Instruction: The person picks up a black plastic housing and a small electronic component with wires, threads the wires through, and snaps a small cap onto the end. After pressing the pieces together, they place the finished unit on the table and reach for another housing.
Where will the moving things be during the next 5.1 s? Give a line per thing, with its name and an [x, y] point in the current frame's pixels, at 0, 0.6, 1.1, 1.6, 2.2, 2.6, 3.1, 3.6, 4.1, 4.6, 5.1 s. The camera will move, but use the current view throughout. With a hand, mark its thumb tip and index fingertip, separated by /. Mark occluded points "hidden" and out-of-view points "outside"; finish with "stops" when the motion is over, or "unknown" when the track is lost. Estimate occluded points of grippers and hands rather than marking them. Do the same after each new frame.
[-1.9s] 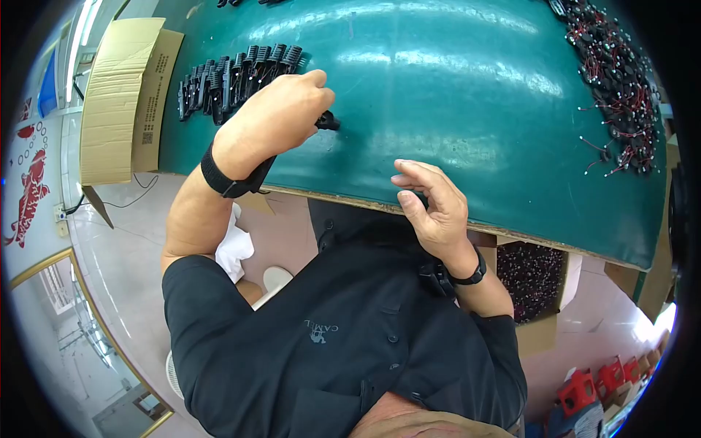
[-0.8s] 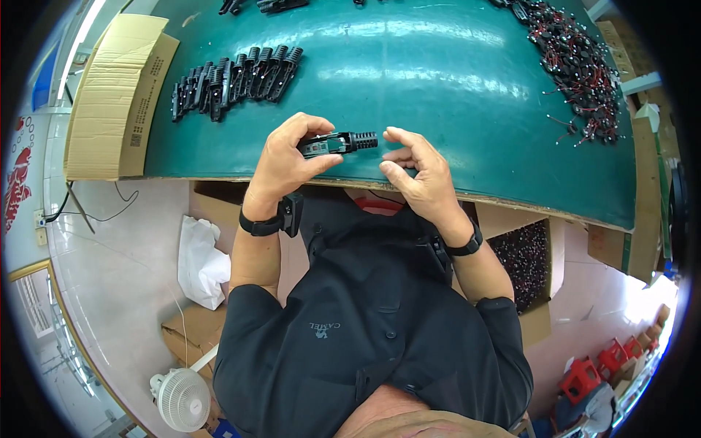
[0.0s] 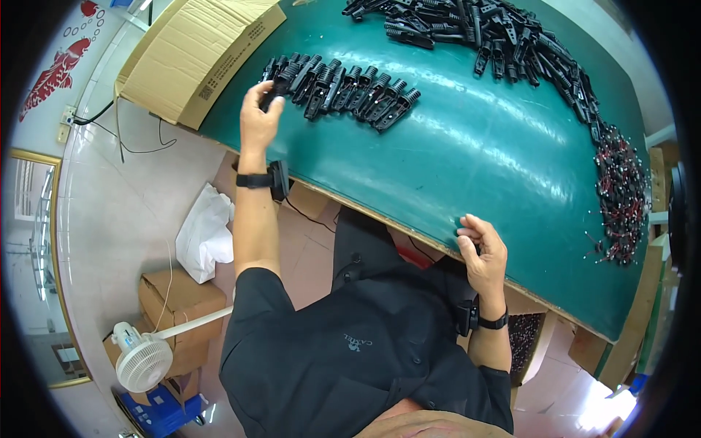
black plastic housing: [276, 88] [338, 41] [345, 53] stops
black plastic housing: [411, 38] [411, 38] [411, 38] [411, 38] [446, 82] [469, 140] [438, 169] [440, 175] [444, 187] [435, 190] [431, 194]
small black cap with red wires: hidden hidden hidden hidden hidden hidden hidden [602, 241] [605, 233] [529, 199] [499, 208]
left hand: [282, 103]/[274, 85] [332, 47]/[328, 32] [343, 63]/[330, 43] [405, 200]/[406, 170] [408, 194]/[405, 166] [449, 184]/[450, 151] [440, 177]/[446, 152] [426, 186]/[431, 168] [428, 197]/[437, 174] [426, 203]/[429, 177] [422, 206]/[426, 178]
right hand: [461, 237]/[466, 217] [465, 233]/[470, 217] [459, 240]/[460, 220] [448, 86]/[449, 67] [466, 98]/[463, 95] [473, 171]/[471, 158] [443, 163]/[444, 153] [600, 238]/[603, 238] [602, 230]/[604, 222] [520, 199]/[533, 187] [498, 211]/[510, 204]

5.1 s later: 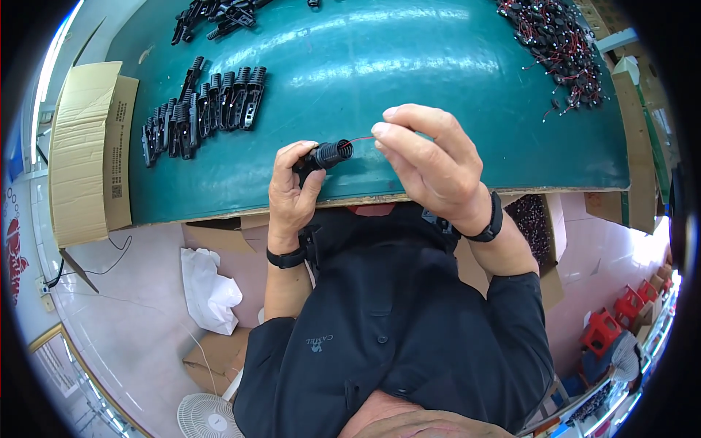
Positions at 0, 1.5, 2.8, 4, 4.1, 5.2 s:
black plastic housing: [322, 158] [330, 157] [334, 162] [295, 156] [287, 157] [276, 144]
small black cap with red wires: [379, 137] [372, 145] [375, 140] [335, 134] [325, 135] [305, 134]
left hand: [325, 172]/[309, 145] [327, 173]/[314, 144] [334, 179]/[327, 151] [304, 171]/[293, 146] [294, 168]/[285, 144] [279, 156]/[268, 134]
right hand: [385, 138]/[383, 127] [371, 153]/[370, 134] [378, 155]/[371, 135] [368, 178]/[371, 125] [372, 177]/[373, 127] [370, 182]/[362, 166]

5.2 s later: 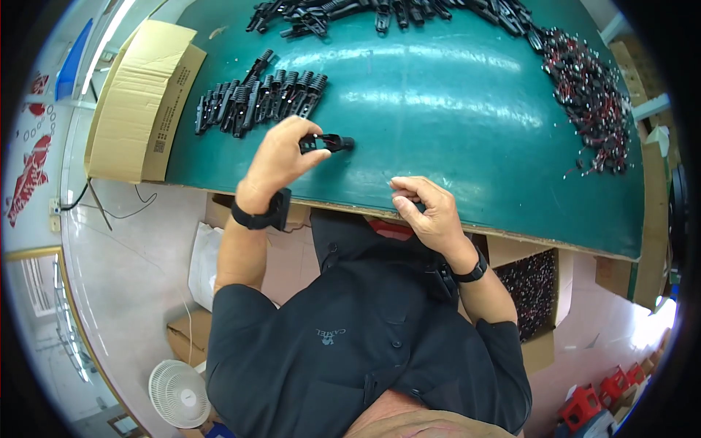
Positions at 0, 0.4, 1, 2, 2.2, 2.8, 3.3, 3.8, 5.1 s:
black plastic housing: [326, 142] [257, 69] [276, 56] [285, 56] stops
black plastic housing: hidden [300, 30] [300, 30] [340, 40] [359, 50] [444, 130] [400, 143] [379, 150] [381, 166]
small black cap with red wires: [352, 143] [288, 53] [293, 47] hidden hidden hidden hidden hidden hidden
small black cap with red wires: hidden hidden hidden hidden hidden [585, 165] [585, 165] [582, 164] [463, 140]
left hand: [324, 156]/[320, 134] [268, 71]/[259, 61] [282, 64]/[271, 60] [319, 50]/[328, 35] [334, 58]/[344, 44] [402, 142]/[406, 101] [385, 135]/[390, 121] [389, 172]/[380, 135] [390, 187]/[381, 153]
right hand: [397, 200]/[395, 184] [400, 199]/[396, 185] [405, 239]/[392, 206] [507, 356]/[502, 353] [515, 357]/[506, 367] [434, 168]/[444, 127] [531, 157]/[540, 138] [574, 163]/[579, 161] [450, 146]/[469, 133]

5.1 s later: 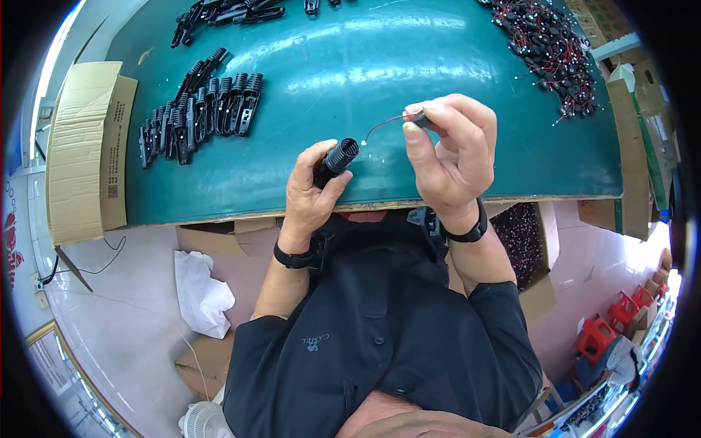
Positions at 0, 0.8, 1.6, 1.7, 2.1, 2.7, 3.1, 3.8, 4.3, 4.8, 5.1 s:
black plastic housing: [334, 162] [327, 172] [330, 169] [332, 166] [352, 163] [360, 167] [362, 171] [357, 163] [353, 165] [351, 163] [347, 163]
small black cap with red wires: [421, 118] [388, 175] [371, 170] [374, 163] [390, 144] [397, 147] [398, 153] [390, 143] [383, 144] [380, 144] [377, 143]
left hand: [350, 177]/[332, 144] [347, 183]/[322, 154] [349, 181]/[325, 152] [350, 181]/[327, 150] [358, 178]/[343, 149] [361, 184]/[355, 152] [363, 188]/[357, 157] [359, 181]/[350, 151] [355, 183]/[348, 152] stops
right hand: [405, 124]/[425, 106] [368, 185]/[384, 183] [359, 182]/[369, 176] [362, 176]/[371, 167] [384, 156]/[393, 133] [398, 156]/[401, 140] [399, 158]/[395, 146] [378, 174]/[388, 132] [364, 184]/[387, 127] [376, 180]/[387, 138] [373, 179]/[383, 142]

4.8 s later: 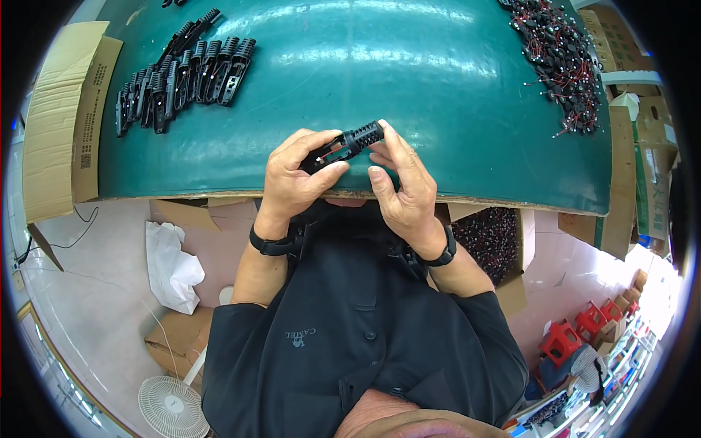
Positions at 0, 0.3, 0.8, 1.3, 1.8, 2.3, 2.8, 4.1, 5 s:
black plastic housing: [343, 147] [339, 146] [296, 125] [294, 123] [291, 151] [317, 164] [166, 108] [234, 22] [222, 23]
black plastic housing: hidden hidden hidden hidden hidden hidden outside outside [365, 94]
small black cap with red wires: [381, 130] [377, 129] [312, 126] [311, 124] [328, 140] [368, 155] hidden [245, 9] hidden
left hand: [346, 166]/[338, 133] [342, 165]/[336, 132] [278, 136]/[286, 111] [280, 139]/[283, 116] [298, 174]/[287, 140] [318, 184]/[308, 147] [172, 119]/[158, 102] [226, 35]/[217, 30] [347, 98]/[351, 89]
right hand: [369, 168]/[387, 124] [366, 167]/[383, 128] [387, 169]/[395, 142] [380, 169]/[388, 147] [365, 174]/[370, 138] [363, 173]/[358, 142] [367, 159]/[361, 134] outside [389, 146]/[399, 124]

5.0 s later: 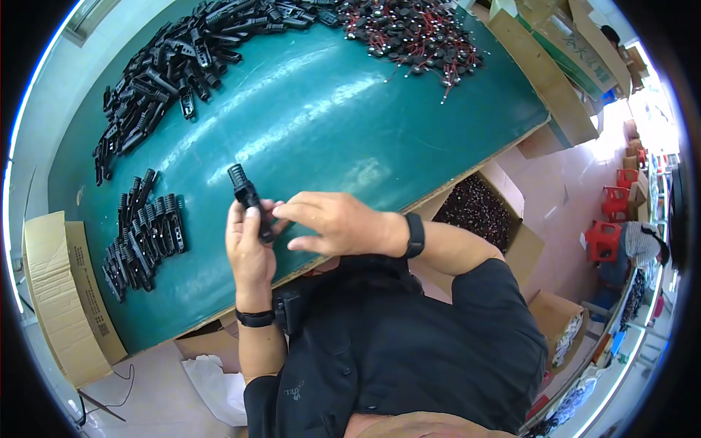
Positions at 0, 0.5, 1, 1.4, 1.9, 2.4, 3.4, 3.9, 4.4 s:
black plastic housing: [251, 203] [231, 235] [231, 238] [234, 236] [234, 238] [237, 238] [265, 240] stops
small black cap with red wires: hidden hidden [370, 96] [333, 92] [318, 116] [330, 152] [325, 183] [310, 209] hidden
left hand: [250, 206]/[252, 195] [229, 238]/[229, 221] [230, 239]/[231, 220] [234, 237]/[237, 220] [236, 238]/[237, 220] [257, 239]/[240, 223] [279, 251]/[259, 226] stops
right hand: [296, 224]/[289, 206] [436, 82]/[437, 75] [393, 103]/[390, 98] [357, 104]/[355, 97] [325, 112]/[312, 105] [316, 156]/[309, 149] [326, 188]/[311, 175] [317, 213]/[303, 202] unknown

